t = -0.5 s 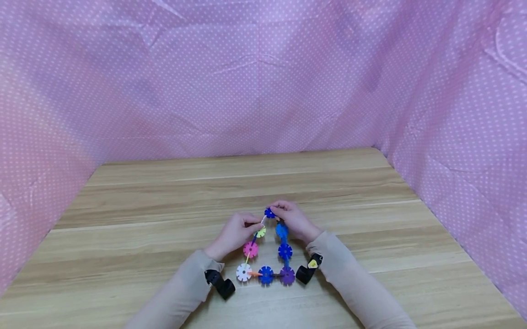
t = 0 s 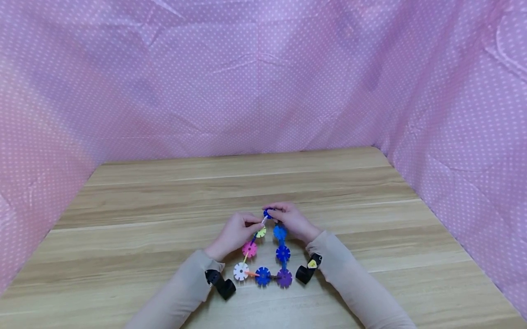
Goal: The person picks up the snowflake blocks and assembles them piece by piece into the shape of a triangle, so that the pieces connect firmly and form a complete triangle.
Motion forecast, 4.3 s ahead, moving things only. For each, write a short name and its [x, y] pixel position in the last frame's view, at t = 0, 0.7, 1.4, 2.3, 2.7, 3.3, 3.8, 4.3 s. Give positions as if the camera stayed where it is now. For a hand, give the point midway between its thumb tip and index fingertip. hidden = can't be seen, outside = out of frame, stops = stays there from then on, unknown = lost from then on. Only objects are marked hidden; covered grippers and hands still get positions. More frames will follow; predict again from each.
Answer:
multicolored snowflake block triangle: [264, 253] [258, 255] [256, 253] [254, 254] [257, 253] [261, 253] [260, 254] [267, 239]
left hand: [263, 227] [260, 227] [249, 231] [249, 220] [252, 217] [253, 218] [252, 219] [252, 223]
right hand: [264, 212] [259, 213] [265, 219] [257, 230] [257, 230] [259, 231] [259, 232] [267, 218]

